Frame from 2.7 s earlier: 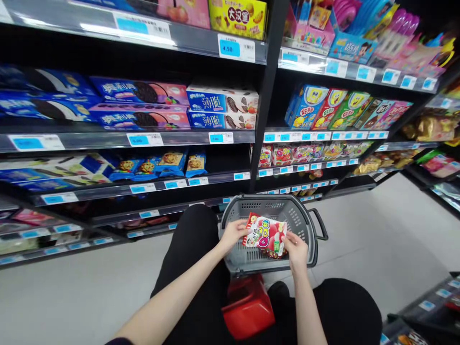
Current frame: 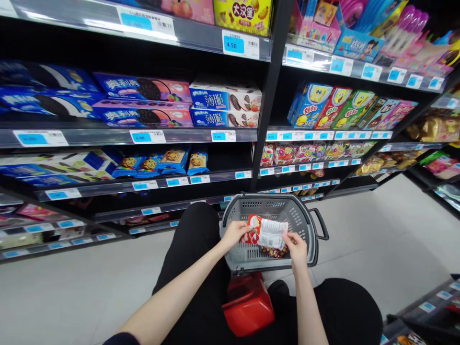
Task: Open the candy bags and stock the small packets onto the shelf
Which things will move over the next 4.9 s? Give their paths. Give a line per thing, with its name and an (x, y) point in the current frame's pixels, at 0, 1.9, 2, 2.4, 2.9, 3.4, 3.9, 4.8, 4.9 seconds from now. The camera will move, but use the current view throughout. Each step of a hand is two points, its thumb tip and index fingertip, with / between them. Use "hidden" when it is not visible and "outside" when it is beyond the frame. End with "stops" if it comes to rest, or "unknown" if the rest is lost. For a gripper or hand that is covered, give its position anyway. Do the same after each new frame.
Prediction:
red and white QQ candy packet: (265, 232) (272, 238) (272, 238) (273, 234) (272, 234) hidden hidden hidden hidden
red and white QQ candy packet: (267, 155) (267, 155) (269, 156) (274, 161) (282, 167) (258, 220) (252, 234) stops
left hand: (254, 226)/(248, 235) (272, 166)/(279, 157) (272, 157)/(275, 145) (273, 152)/(273, 149) (273, 164)/(274, 166) (242, 232)/(242, 218) (241, 240)/(246, 223) (242, 230)/(241, 227) (241, 230)/(241, 228)
right hand: (284, 235)/(284, 236) (280, 243)/(278, 241) (277, 237)/(274, 235) (275, 233)/(271, 231) (278, 220)/(271, 220) (273, 236)/(276, 219) (270, 240)/(268, 236) (270, 235)/(270, 237) (271, 236)/(271, 236)

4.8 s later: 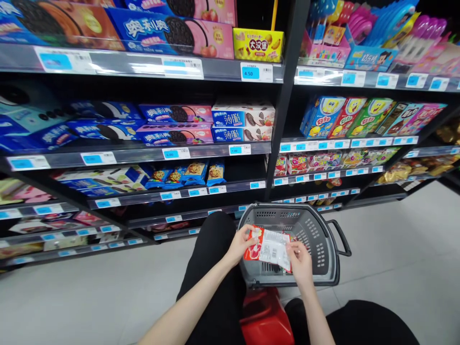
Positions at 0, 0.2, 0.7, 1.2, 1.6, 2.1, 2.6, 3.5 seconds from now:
red and white QQ candy packet: (267, 246) (268, 247) (274, 242) (274, 244) (277, 237) (272, 246) (273, 239) (273, 245)
left hand: (259, 240)/(257, 237) (258, 240)/(258, 238) (260, 236)/(259, 242) (261, 236)/(255, 245) (257, 230)/(263, 237) (261, 241)/(259, 227) (259, 236)/(260, 238) (261, 238)/(257, 237)

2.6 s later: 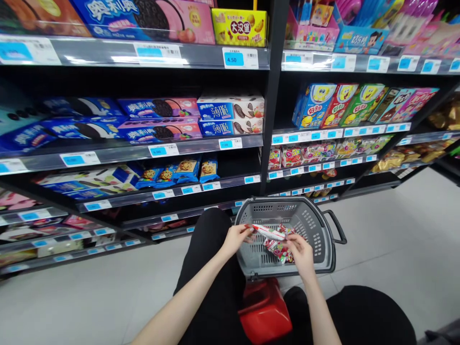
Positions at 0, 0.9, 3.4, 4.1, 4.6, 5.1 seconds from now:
red and white QQ candy packet: (267, 232) (268, 237) (292, 246) (293, 248) hidden hidden
red and white QQ candy packet: (275, 159) (275, 159) hidden (284, 179) (274, 231) (266, 243)
left hand: (253, 229)/(255, 232) (255, 232)/(252, 231) (289, 145)/(288, 143) (281, 177)/(283, 180) (256, 237)/(261, 222) (257, 245)/(260, 234)
right hand: (287, 240)/(286, 241) (285, 241)/(285, 242) (293, 244)/(293, 250) (300, 224)/(291, 220) (289, 241)/(292, 220) (280, 250)/(278, 237)

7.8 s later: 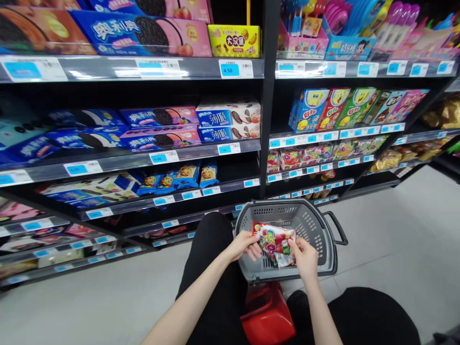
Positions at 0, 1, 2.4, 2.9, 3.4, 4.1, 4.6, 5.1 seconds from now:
red and white QQ candy packet: (274, 241) (270, 243) (270, 240) (269, 239) (271, 239) (275, 248) (288, 250) (282, 243)
red and white QQ candy packet: (272, 161) (272, 161) (272, 161) (272, 161) (272, 161) (272, 161) (272, 161) (272, 181)
left hand: (261, 237)/(261, 245) (260, 238)/(262, 233) (257, 234)/(256, 222) (256, 231)/(254, 231) (258, 238)/(256, 238) (262, 246)/(259, 243) (277, 178)/(280, 169) (289, 150)/(287, 155)
right hand: (289, 241)/(290, 248) (288, 243)/(289, 245) (286, 244)/(287, 238) (284, 245)/(284, 245) (292, 244)/(288, 243) (292, 248)/(292, 252) (293, 253)/(290, 255) (287, 249)/(285, 248)

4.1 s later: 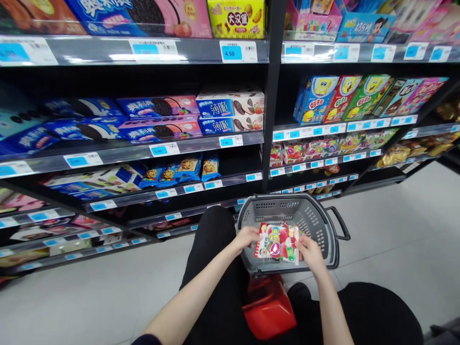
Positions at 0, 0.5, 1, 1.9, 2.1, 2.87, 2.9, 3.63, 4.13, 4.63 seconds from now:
red and white QQ candy packet: (277, 242) (290, 245) (284, 238) hidden hidden hidden hidden hidden hidden hidden
red and white QQ candy packet: (276, 155) (276, 155) (275, 176) (273, 233) (272, 237) (265, 243) (265, 243) (265, 240) (273, 230) (276, 241)
left hand: (264, 240)/(261, 237) (280, 173)/(283, 163) (293, 143)/(290, 149) (260, 239)/(261, 234) (251, 236)/(261, 223) (259, 239)/(259, 239) (259, 239)/(259, 239) (258, 236)/(256, 234) (260, 234)/(264, 237) (262, 235)/(249, 249)
right hand: (294, 243)/(294, 247) (295, 247)/(291, 250) (289, 243)/(286, 242) (294, 241)/(295, 220) (287, 251)/(285, 227) (282, 245)/(278, 241) (282, 244)/(278, 242) (282, 240)/(285, 241) (290, 235)/(289, 235) (294, 235)/(293, 243)

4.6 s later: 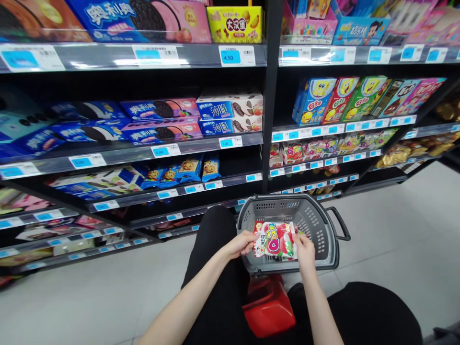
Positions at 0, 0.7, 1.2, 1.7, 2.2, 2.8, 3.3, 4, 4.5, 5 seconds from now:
red and white QQ candy packet: (275, 240) (268, 236) (267, 235) (270, 234) (270, 238) (269, 237) (271, 233) (270, 240) (289, 244) (284, 233)
left hand: (261, 233)/(248, 248) (253, 229)/(260, 227) (258, 233)/(252, 214) (257, 233)/(257, 230) (255, 233)/(255, 234) (257, 232)/(255, 227) (257, 233)/(259, 228) (258, 235)/(254, 242) (282, 166)/(284, 163) (298, 133)/(297, 131)
right hand: (292, 234)/(292, 242) (290, 238)/(288, 235) (285, 240)/(288, 229) (287, 240)/(289, 241) (290, 242)/(289, 246) (287, 238)/(290, 239) (292, 240)/(290, 233) (288, 239)/(294, 250) (300, 242)/(296, 245) (292, 234)/(288, 235)

